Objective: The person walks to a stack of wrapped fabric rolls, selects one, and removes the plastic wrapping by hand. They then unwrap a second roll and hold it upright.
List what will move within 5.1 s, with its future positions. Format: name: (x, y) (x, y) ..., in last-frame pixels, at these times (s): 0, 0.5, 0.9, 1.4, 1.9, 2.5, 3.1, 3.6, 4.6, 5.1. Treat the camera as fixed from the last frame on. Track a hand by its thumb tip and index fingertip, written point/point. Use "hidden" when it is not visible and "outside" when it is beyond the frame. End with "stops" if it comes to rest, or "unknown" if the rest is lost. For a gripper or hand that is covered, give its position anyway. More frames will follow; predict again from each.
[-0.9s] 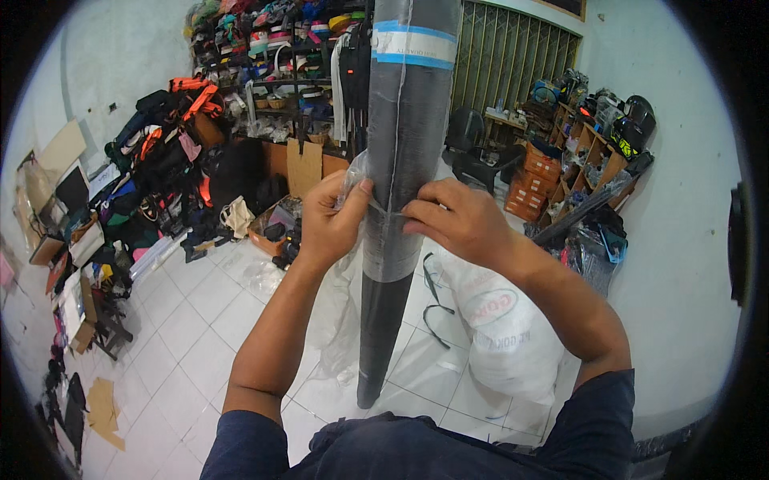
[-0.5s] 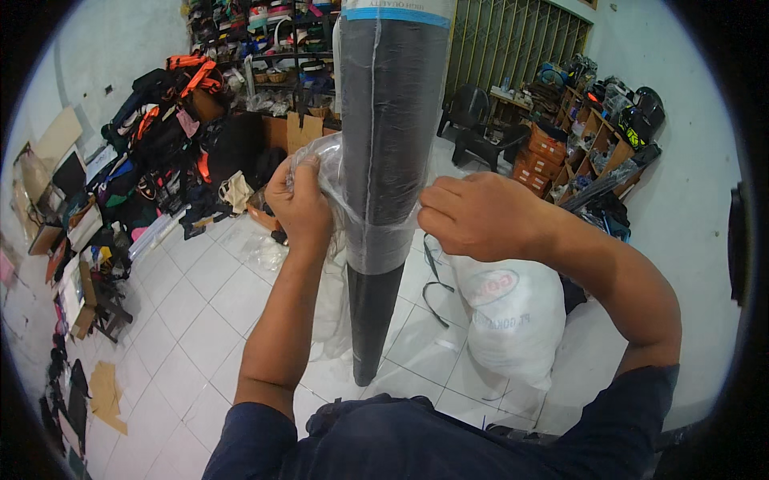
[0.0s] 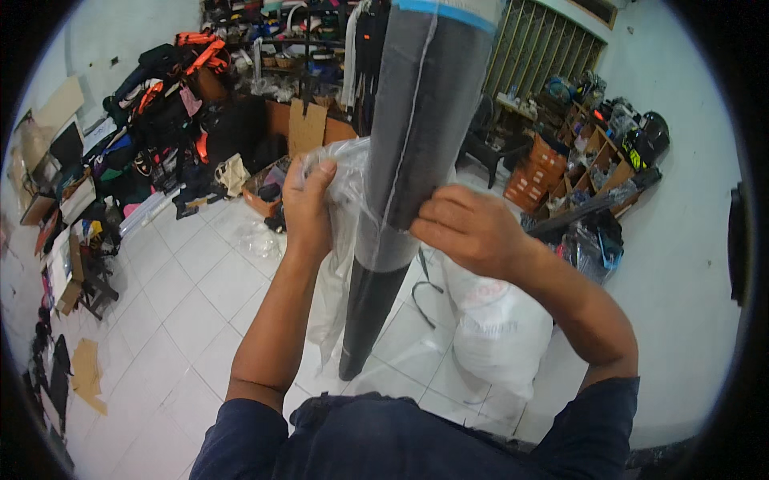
dark fabric roll: (399, 192) (385, 193) (365, 171) (328, 160) (313, 152) (315, 148) (381, 146) (411, 161) (424, 191) (401, 198)
clear plastic wrapping: (358, 206) (353, 220) (417, 200) (404, 184) (410, 182) (413, 151) (409, 111) (416, 122) (427, 146) (405, 146)
left hand: (334, 167)/(340, 168) (312, 175)/(314, 192) (305, 194)/(323, 174) (335, 263)/(339, 228) (307, 260)/(330, 228) (296, 232)/(309, 222) (380, 318)/(357, 265) (376, 323)/(374, 260) (379, 271)/(354, 263) (356, 311)/(344, 295)
right hand: (433, 242)/(417, 234) (474, 263)/(467, 259) (448, 196)/(432, 199) (406, 170)/(401, 179) (438, 158)/(417, 166) (411, 89)/(384, 105) (471, 55)/(440, 61) (476, 45)/(428, 55) (453, 287)/(468, 274) (428, 325)/(454, 300)

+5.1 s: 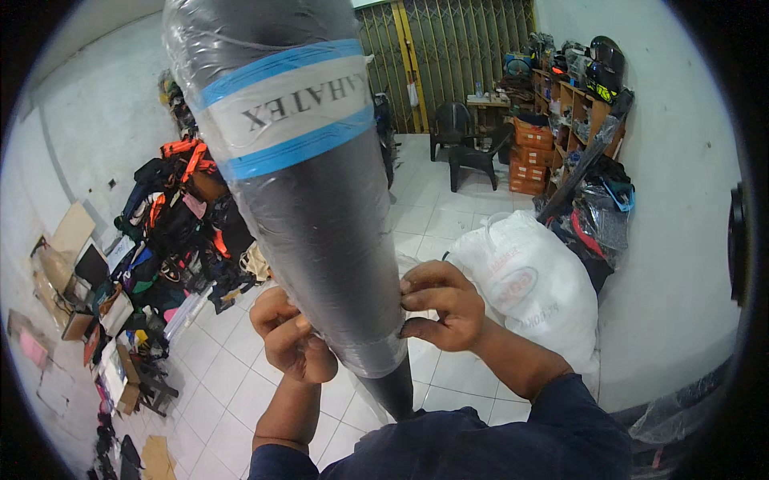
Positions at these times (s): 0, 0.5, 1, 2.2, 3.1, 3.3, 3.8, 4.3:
dark fabric roll: (330, 240) (364, 224) (371, 227) (401, 226) (404, 221) (396, 221) (390, 210) (367, 200)
clear plastic wrapping: (318, 204) (361, 186) (368, 193) (396, 216) (406, 166) (394, 151) (397, 166) (392, 122)
left hand: (320, 327)/(309, 318) (333, 315)/(331, 311) (331, 274)/(334, 272) (411, 173)/(401, 140) (397, 192)/(414, 141) (379, 193)/(403, 139) (363, 225)/(368, 221) (310, 82)/(317, 83)
right hand: (401, 330)/(403, 301) (362, 330)/(349, 305) (386, 312)/(386, 298) (401, 276)/(415, 273) (407, 241)/(440, 243) (395, 183)/(433, 198) (420, 181)/(441, 200) outside/(413, 27)

